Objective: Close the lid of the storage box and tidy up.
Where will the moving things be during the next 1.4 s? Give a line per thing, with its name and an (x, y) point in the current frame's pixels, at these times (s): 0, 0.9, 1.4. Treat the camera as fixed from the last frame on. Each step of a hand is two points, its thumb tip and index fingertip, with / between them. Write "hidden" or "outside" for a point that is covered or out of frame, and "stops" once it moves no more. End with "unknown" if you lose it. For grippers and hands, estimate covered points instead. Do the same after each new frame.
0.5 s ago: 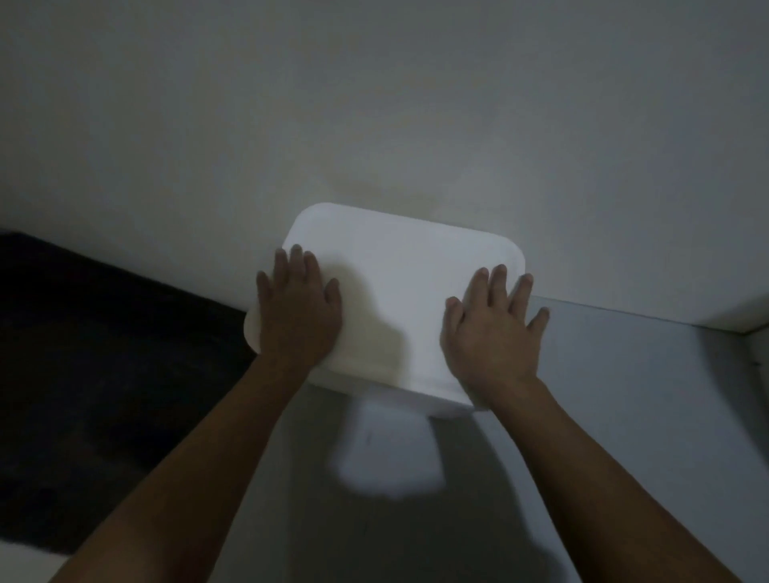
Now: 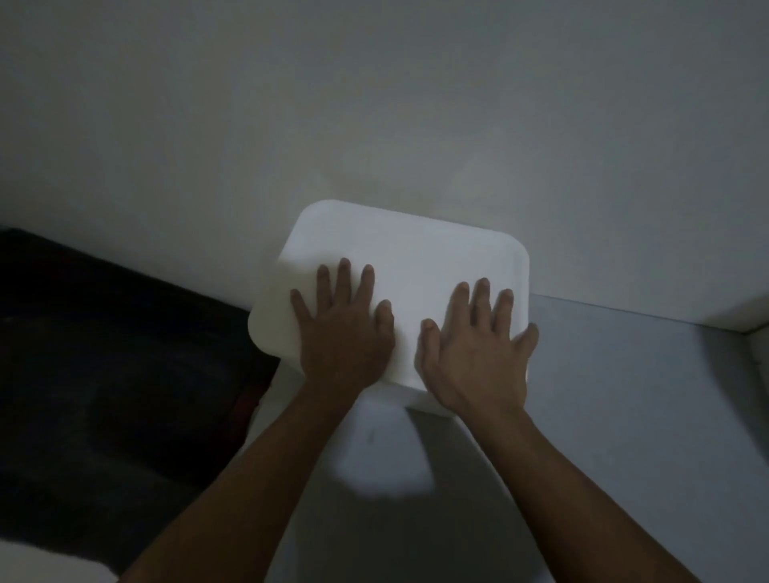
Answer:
white lidded storage box: (390, 308) (395, 308) (397, 289)
left hand: (387, 306)/(367, 266) (295, 270)/(290, 245) (295, 249)/(297, 231)
right hand: (430, 322)/(466, 285) (516, 312)/(527, 290) (518, 285)/(522, 267)

